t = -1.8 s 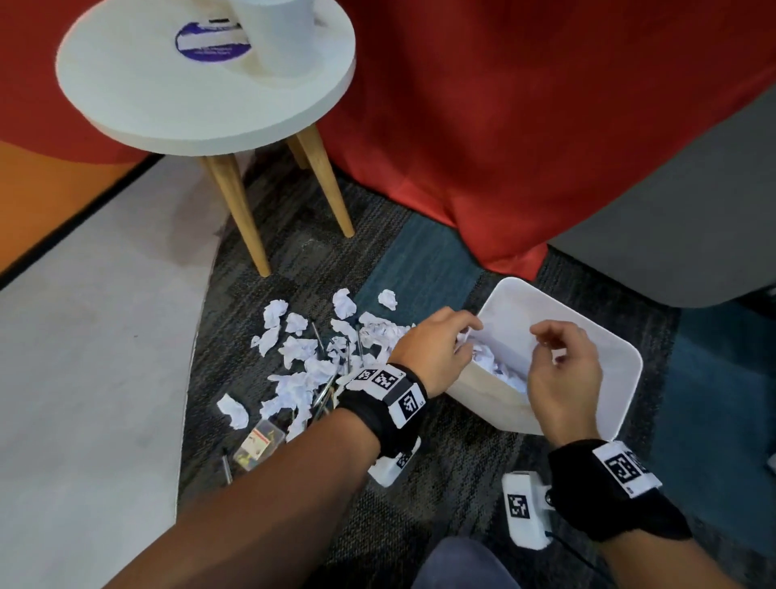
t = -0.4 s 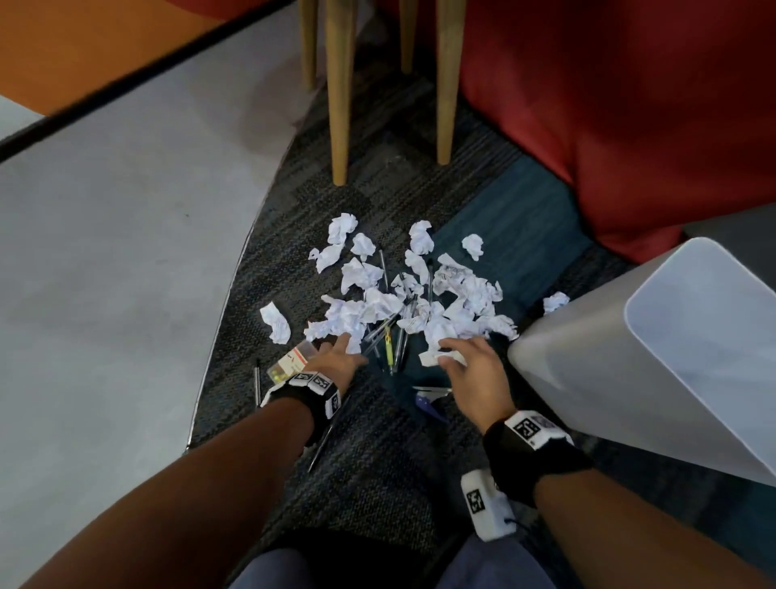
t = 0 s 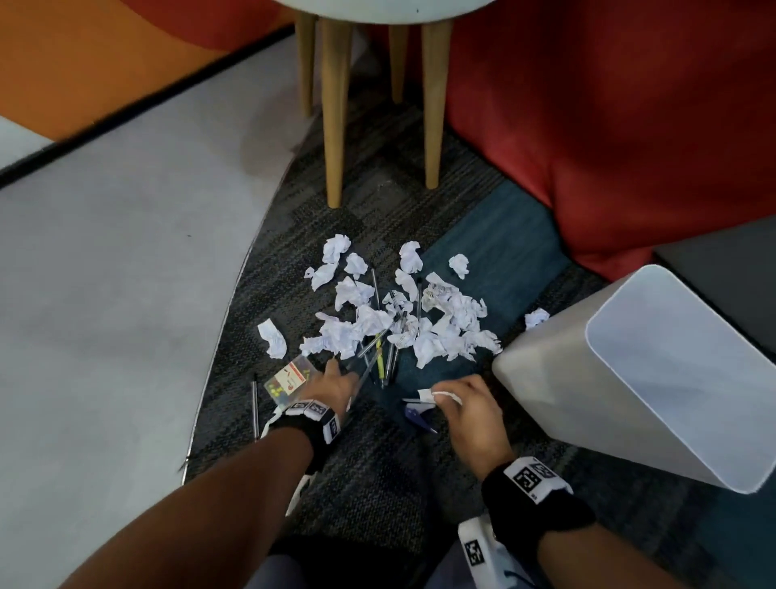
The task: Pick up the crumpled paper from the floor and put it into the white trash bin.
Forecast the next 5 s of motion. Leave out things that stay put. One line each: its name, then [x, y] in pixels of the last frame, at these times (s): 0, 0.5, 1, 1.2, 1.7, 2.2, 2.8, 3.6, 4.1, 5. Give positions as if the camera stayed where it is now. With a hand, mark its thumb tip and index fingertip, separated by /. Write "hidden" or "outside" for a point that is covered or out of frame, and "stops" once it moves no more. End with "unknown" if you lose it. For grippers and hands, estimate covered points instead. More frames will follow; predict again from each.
crumpled white paper: [436, 396] [601, 348] hidden hidden hidden hidden hidden hidden hidden hidden
crumpled white paper: hidden [528, 319] [655, 321] [662, 323] hidden hidden hidden hidden hidden hidden
crumpled white paper: [427, 350] [427, 350] [427, 350] [427, 350] [427, 350] [427, 350] [417, 374] [442, 395] [645, 336] hidden
crumpled white paper: [341, 336] [341, 336] [341, 336] [341, 336] [341, 336] [341, 336] [341, 336] [355, 342] [551, 290] hidden
left hand: [337, 398]/[351, 393] [513, 336]/[543, 305] [648, 335]/[673, 298] [656, 337]/[678, 301] [635, 313]/[628, 299] [402, 346]/[396, 352] [364, 361]/[359, 356] [343, 344]/[349, 325] [537, 300]/[540, 278] [587, 313]/[570, 319]
right hand: [439, 394]/[430, 391] [589, 346]/[589, 318] [618, 369]/[649, 345] [664, 368]/[680, 349] [681, 355]/[683, 329] [457, 370]/[452, 362] [432, 369]/[421, 361] [455, 382]/[444, 373] [675, 337]/[670, 317] [651, 353]/[660, 345]

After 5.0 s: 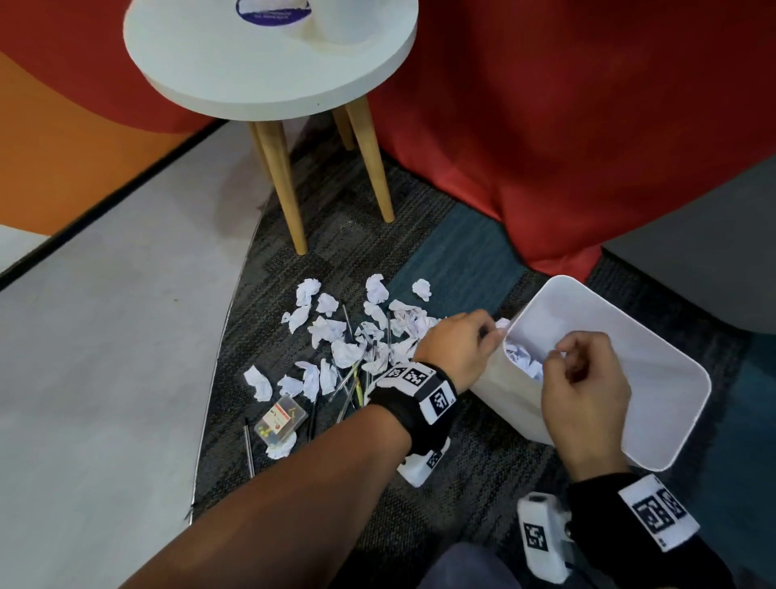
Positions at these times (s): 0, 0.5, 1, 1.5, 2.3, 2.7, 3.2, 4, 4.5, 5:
crumpled white paper: hidden [367, 368] [378, 379] [393, 393] [557, 339] hidden hidden hidden hidden hidden
crumpled white paper: [309, 379] [309, 379] [309, 379] [324, 377] [489, 354] [541, 366] hidden hidden hidden hidden
crumpled white paper: [327, 376] [327, 376] [327, 376] [327, 376] [327, 376] [327, 376] [327, 376] [327, 376] [325, 374] [349, 400]
left hand: [503, 329]/[493, 335] [334, 386]/[328, 383] [299, 400]/[296, 387] [303, 380]/[320, 359] [489, 342]/[498, 337] [544, 345]/[557, 344] [561, 364]/[583, 342] [306, 415]/[312, 408] [280, 414]/[285, 411] [290, 405]/[295, 374]
right hand: [554, 358]/[555, 352] [377, 395]/[378, 382] [381, 397]/[373, 379] [397, 412]/[386, 384] [551, 351]/[578, 326] [544, 369]/[567, 344] [577, 370]/[583, 339] [327, 401]/[317, 395] [332, 412]/[322, 389] [351, 408]/[337, 398]

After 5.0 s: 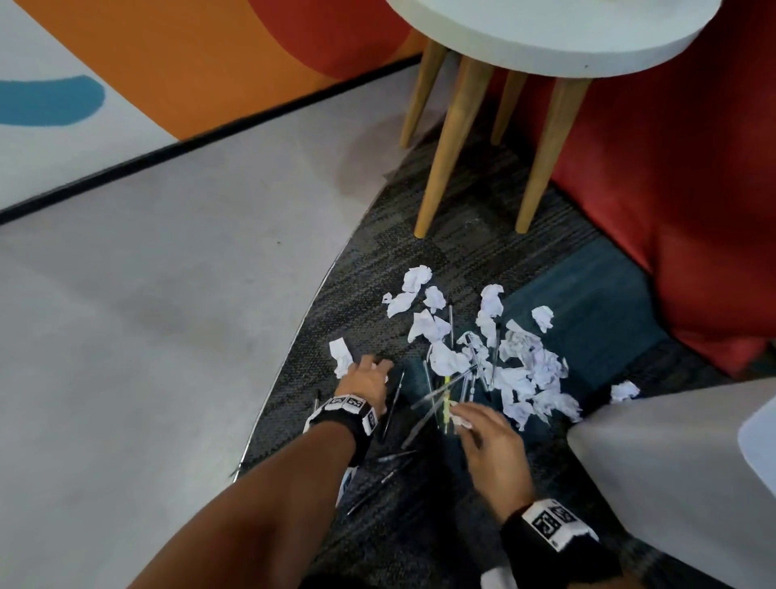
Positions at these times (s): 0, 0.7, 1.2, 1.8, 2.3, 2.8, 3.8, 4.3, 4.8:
crumpled white paper: [460, 419] [602, 407] outside hidden hidden hidden hidden hidden hidden
oblong crumpled white paper: [341, 356] [341, 356] [341, 356] [341, 356] [341, 356] [342, 357] [427, 346] outside hidden
crumpled white paper: hidden hidden hidden [360, 441] [360, 441] [342, 435] [548, 432] outside hidden
small clear plastic box: [349, 406] [349, 406] [349, 406] [349, 406] [352, 401] [356, 395] [366, 394] stops
left hand: [376, 397]/[387, 363] [450, 374]/[455, 350] outside outside [393, 379]/[384, 381] [332, 378]/[332, 364] [429, 355]/[441, 346] outside outside
right hand: [460, 429]/[448, 412] [594, 412]/[604, 388] outside outside [423, 471]/[399, 469] [358, 452]/[346, 420] [531, 453]/[567, 440] outside outside

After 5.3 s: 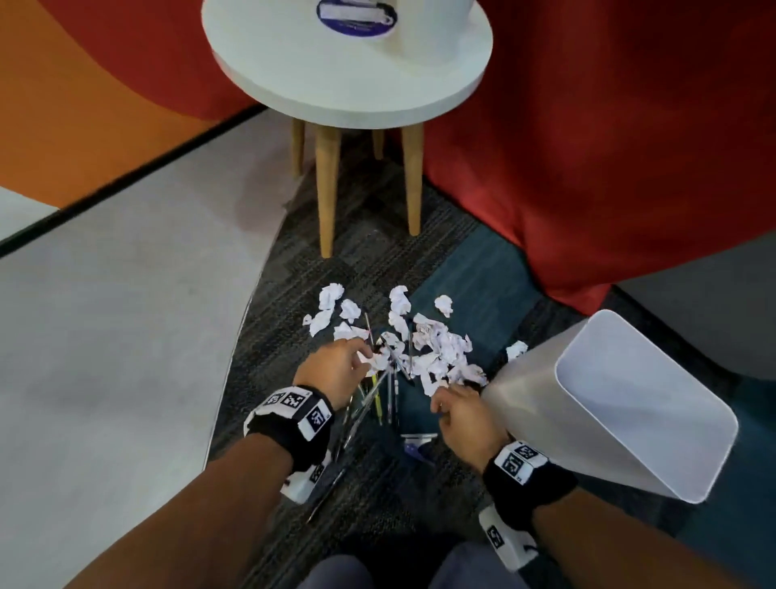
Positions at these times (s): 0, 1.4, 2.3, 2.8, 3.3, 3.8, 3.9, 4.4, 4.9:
crumpled white paper: [433, 384] [501, 370] hidden hidden hidden hidden hidden hidden hidden
crumpled white paper: [376, 362] hidden [636, 390] hidden hidden hidden hidden hidden hidden
bunch of crumpled white paper: hidden hidden hidden hidden [436, 362] [446, 379] [446, 378] [439, 420] [457, 392]
left hand: [368, 364]/[371, 360] [440, 346]/[434, 330] [629, 395]/[642, 358] [487, 370]/[487, 360] [426, 383]/[423, 380] [434, 382]/[438, 374] [434, 384]/[443, 370] [435, 414]/[443, 408] [465, 386]/[472, 375]
right hand: [448, 417]/[435, 412] [504, 379]/[498, 365] [656, 382]/[646, 369] [558, 366]/[544, 366] [458, 393]/[458, 363] [469, 398]/[463, 380] [468, 400]/[461, 369] [453, 423]/[447, 401] [465, 422]/[455, 400]

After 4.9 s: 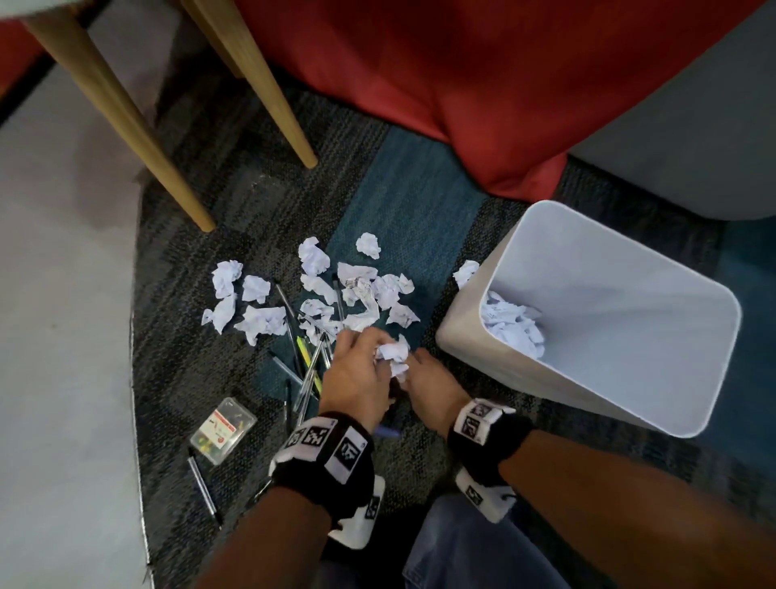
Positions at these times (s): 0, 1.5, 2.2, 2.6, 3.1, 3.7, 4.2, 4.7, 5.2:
crumpled white paper: hidden [389, 354] [399, 354] [395, 354] [413, 389] hidden hidden hidden hidden
crumpled white paper: hidden hidden hidden hidden [367, 383] [367, 383] [367, 383] [357, 365] [348, 345]
crumpled white paper: [403, 316] [403, 316] [403, 316] [403, 316] [403, 316] [403, 316] [403, 316] [387, 324] [390, 321]
left hand: [386, 356]/[393, 339] [333, 352]/[331, 351] [356, 328]/[355, 311] [360, 323]/[361, 309] [369, 327]/[375, 306] [560, 360]/[557, 302] [364, 346]/[362, 346] [379, 391]/[383, 376] [360, 347]/[368, 331]
right hand: [413, 384]/[398, 361] [384, 390]/[382, 385] [404, 356]/[400, 352] [404, 350]/[399, 353] [415, 408]/[404, 381] [587, 332]/[573, 302] [569, 315]/[561, 323] [384, 342]/[377, 324] [388, 333]/[377, 323]

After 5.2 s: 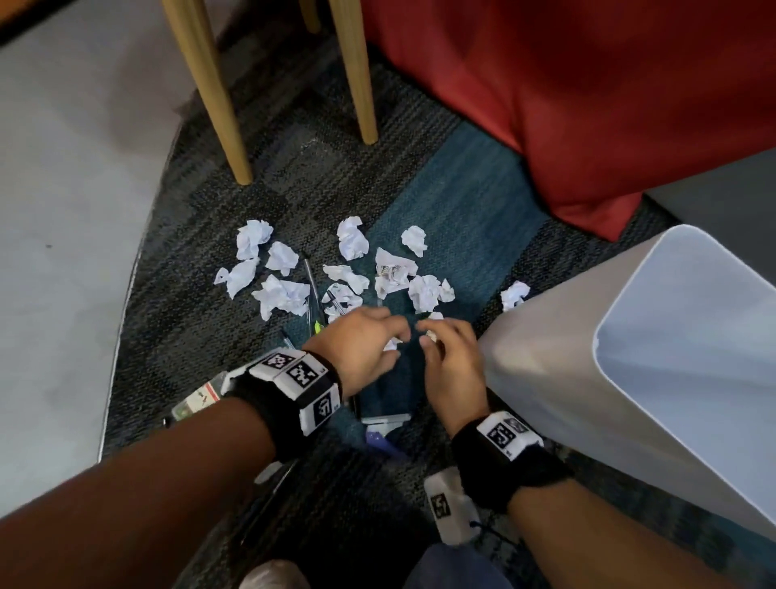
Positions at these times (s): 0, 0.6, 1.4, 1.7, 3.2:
crumpled white paper: [392, 345] [715, 320] hidden hidden hidden
crumpled white paper: [433, 328] [624, 460] hidden hidden hidden
crumpled white paper: [393, 272] [393, 272] [393, 272] [393, 272] [412, 288]
crumpled white paper: [281, 296] [281, 296] [281, 296] [281, 296] [329, 262]
left hand: [401, 350]/[412, 333] [706, 351]/[743, 317] [340, 275]/[347, 270] [232, 352]/[233, 347] [312, 261]/[334, 256]
right hand: [428, 341]/[419, 327] [581, 496]/[591, 454] [692, 331]/[651, 299] [342, 356]/[346, 362] [391, 300]/[392, 270]

